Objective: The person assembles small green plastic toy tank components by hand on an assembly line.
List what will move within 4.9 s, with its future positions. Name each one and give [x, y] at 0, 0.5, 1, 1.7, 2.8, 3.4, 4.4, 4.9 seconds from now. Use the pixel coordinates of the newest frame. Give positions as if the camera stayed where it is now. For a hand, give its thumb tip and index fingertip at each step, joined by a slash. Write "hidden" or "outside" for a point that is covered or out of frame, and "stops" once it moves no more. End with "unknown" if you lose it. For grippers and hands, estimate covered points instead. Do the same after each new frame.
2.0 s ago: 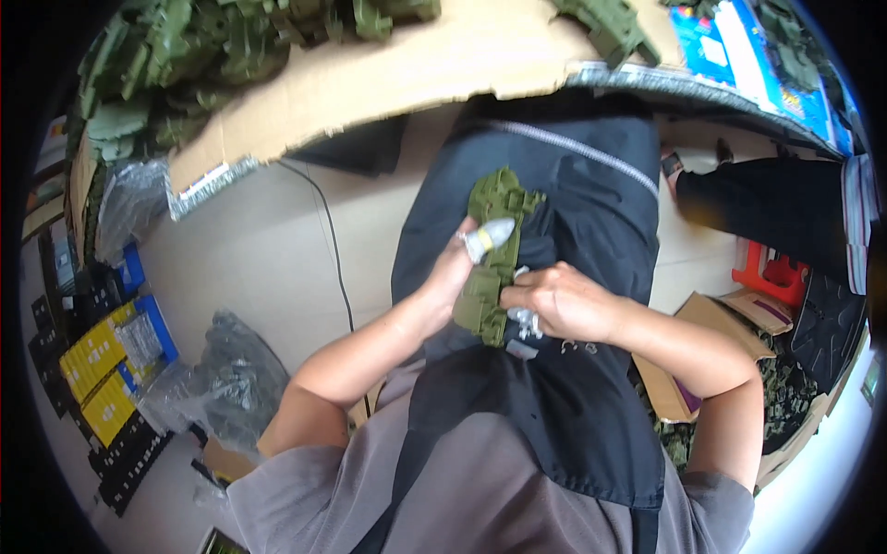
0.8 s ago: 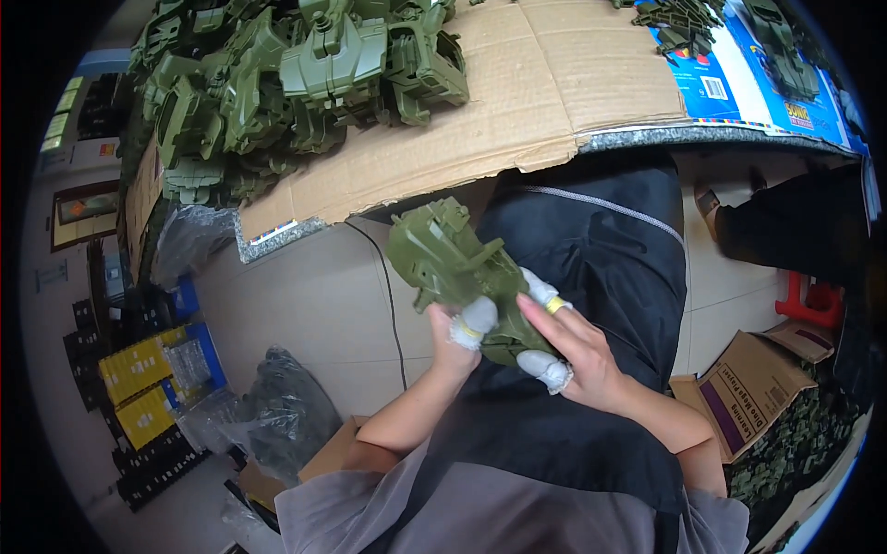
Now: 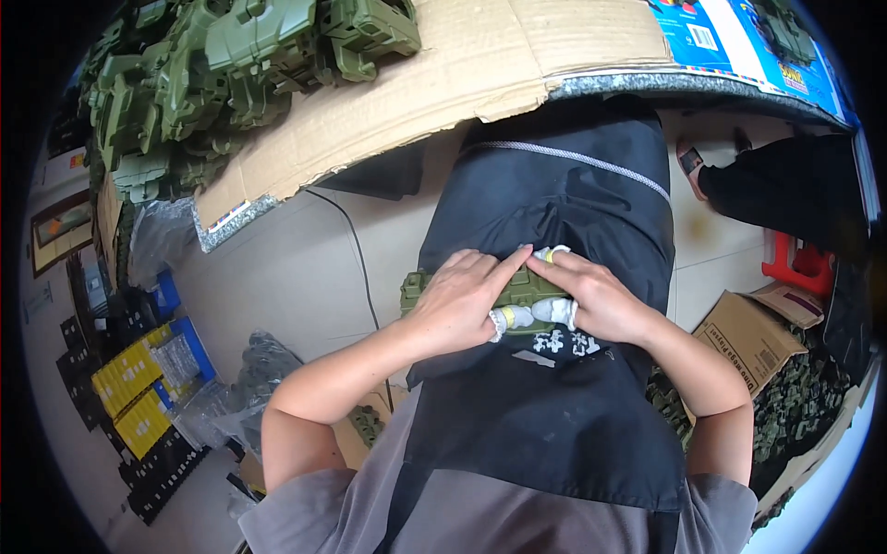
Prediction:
green toy vehicle half shell: [496, 305] [502, 304] [501, 299] [459, 288] [620, 236] [635, 241] hidden hidden
green toy vehicle half shell: [504, 287] [510, 289] [510, 282] [478, 278] [616, 233] [606, 197] hidden hidden
green toy vehicle half shell: hidden hidden hidden hidden hidden hidden outside [412, 135]
left hand: [486, 311]/[525, 243] [482, 311]/[519, 242] [488, 304]/[522, 240] [458, 316]/[453, 246] [597, 251]/[600, 215] [558, 279]/[560, 144] [313, 98]/outside [525, 257]/[360, 120]
right hand: [569, 304]/[529, 255] [558, 301]/[535, 250] [550, 296]/[532, 256] [498, 286]/[445, 231] [652, 256]/[639, 205] [688, 273]/[712, 197] unknown

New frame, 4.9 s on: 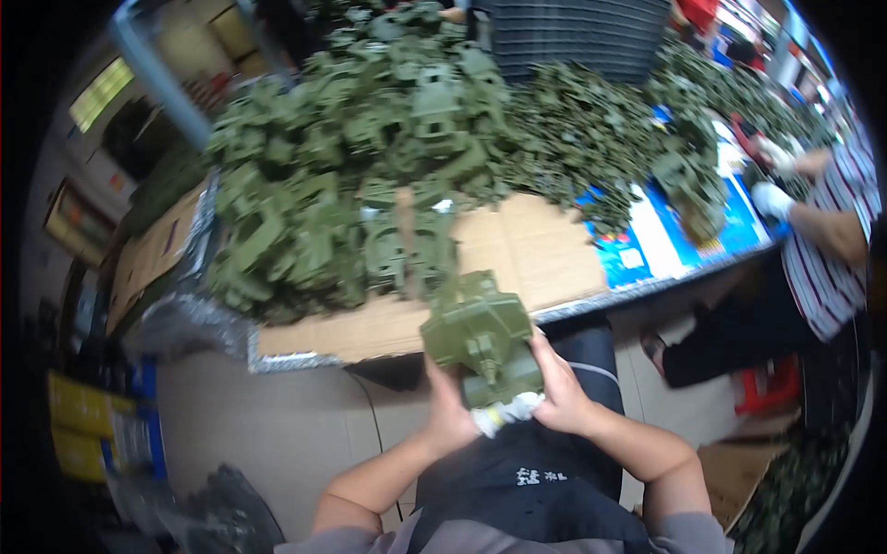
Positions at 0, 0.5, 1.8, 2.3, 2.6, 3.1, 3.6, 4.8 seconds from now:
green toy vehicle half shell: [462, 343] [465, 399] [491, 451] [492, 416] [498, 436] [506, 447] [496, 432] [456, 394]
green toy vehicle half shell: [499, 337] [526, 272] [526, 272] [526, 272] [526, 272] [526, 272] [526, 272] [469, 382]
small green plastic axle piece: hidden hidden [527, 425] [517, 373] [520, 398] [534, 408] [523, 388] hidden
small green plastic axle piece: hidden hidden hidden [640, 204] [613, 282] [518, 471] hidden hidden
left hand: [517, 416]/[440, 330] [442, 380]/[476, 369] [511, 448]/[519, 427] [485, 394]/[498, 389] [490, 412]/[513, 420] [509, 417]/[517, 417] [494, 414]/[496, 403] [459, 398]/[437, 356]
right hand: [525, 392]/[528, 313] [599, 245]/[588, 211] [547, 436]/[529, 427] [644, 222]/[639, 201] [618, 299]/[618, 281] [544, 478]/[533, 475] [545, 436]/[523, 422] [510, 433]/[504, 385]

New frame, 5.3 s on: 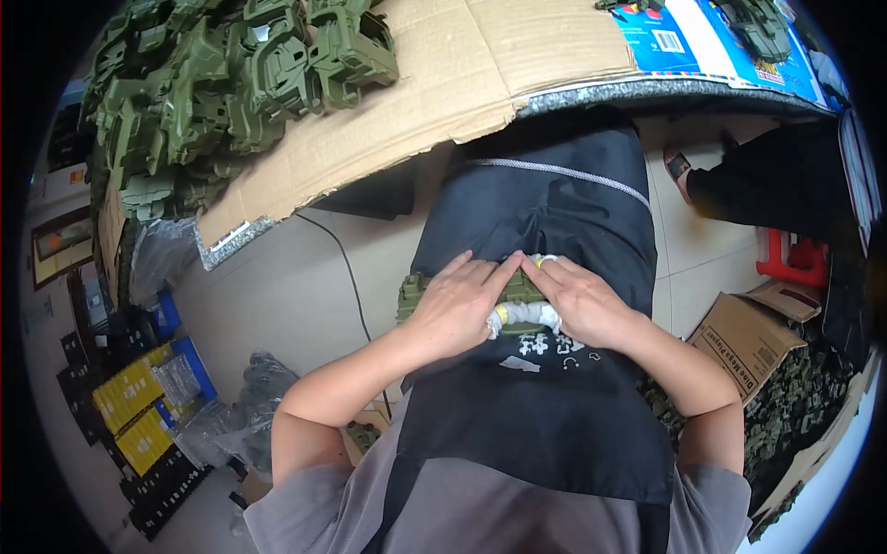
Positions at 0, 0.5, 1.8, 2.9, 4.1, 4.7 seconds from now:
green toy vehicle half shell: [493, 305] [494, 306] [555, 248] hidden hidden hidden
green toy vehicle half shell: [507, 287] [497, 286] [583, 241] hidden hidden hidden
green toy vehicle half shell: hidden hidden hidden outside [370, 163] [462, 279]
green toy vehicle half shell: hidden hidden hidden outside [531, 49] [497, 49]
left hand: [480, 313]/[515, 252] [470, 312]/[482, 240] [548, 275]/[534, 181] outside [375, 221]/[393, 132] [452, 243]/[479, 225]
right hand: [558, 301]/[526, 257] [539, 304]/[524, 262] [585, 267]/[590, 154] unknown

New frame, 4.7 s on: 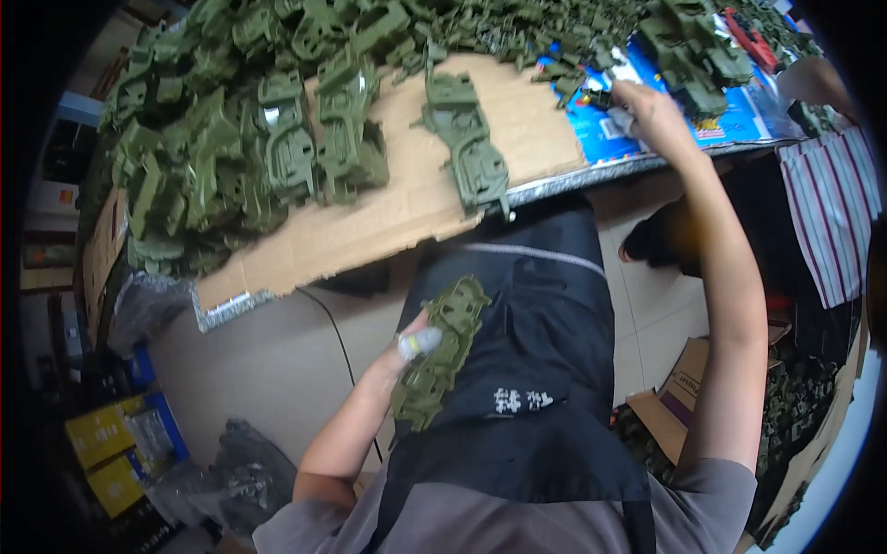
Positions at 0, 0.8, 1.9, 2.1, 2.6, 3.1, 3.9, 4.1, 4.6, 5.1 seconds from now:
green toy vehicle half shell: [439, 352] [448, 369] [450, 355] [457, 355] [464, 360] [462, 352] [386, 321] [382, 334] [372, 344] [454, 376]
green toy vehicle half shell: [464, 141] [464, 141] [464, 141] [464, 141] [464, 141] [464, 141] [422, 309] [412, 324] [379, 330] [466, 361]
small green plastic axle piece: [597, 100] [491, 330] [474, 306] [483, 303] [488, 306] [486, 300] hidden hidden hidden hidden
small green plastic axle piece: hidden hidden [591, 152] [501, 380] [483, 389] hidden hidden hidden hidden hidden
left hand: [430, 321]/[452, 304] [462, 353]/[479, 333] [436, 331]/[468, 325] [447, 330]/[473, 329] [464, 331]/[473, 323] [460, 325]/[469, 318] [401, 331]/[385, 289] [402, 334]/[394, 296] [369, 342]/[355, 304] [448, 384]/[476, 329]
right hand: [631, 114]/[619, 94] [521, 346]/[498, 334] [594, 192]/[595, 170] [533, 376]/[524, 363] [521, 391]/[496, 388] [503, 392]/[489, 388] [464, 375]/[455, 314] [454, 383]/[441, 327] [451, 367]/[434, 316] [516, 365]/[484, 331]

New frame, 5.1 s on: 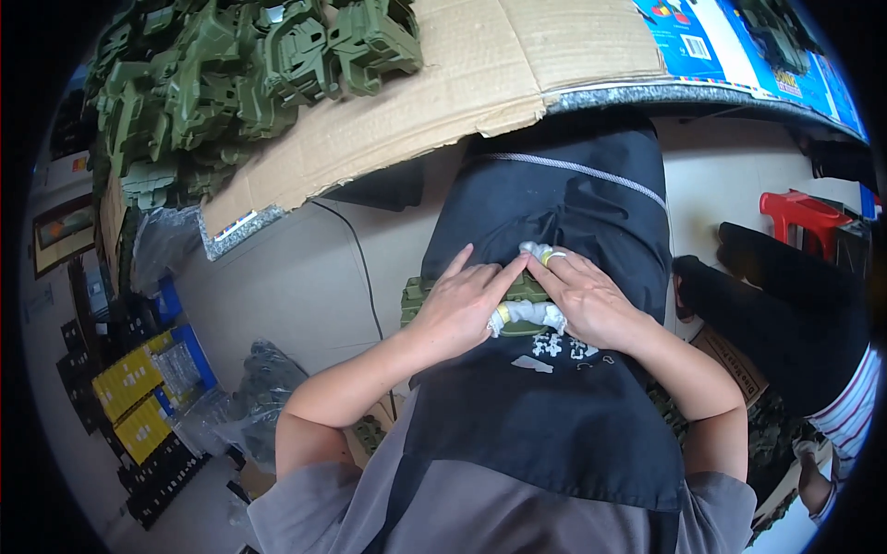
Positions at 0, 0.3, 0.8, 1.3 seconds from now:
green toy vehicle half shell: [495, 305] [497, 312] [489, 305] [507, 288]
green toy vehicle half shell: [510, 288] [508, 293] [493, 282] [515, 266]
left hand: [486, 313]/[524, 252] [487, 311]/[524, 260] [460, 326]/[435, 250] [467, 298]/[492, 233]
right hand: [565, 299]/[532, 254] [560, 302]/[523, 267] [532, 290]/[515, 223] [532, 276]/[482, 217]

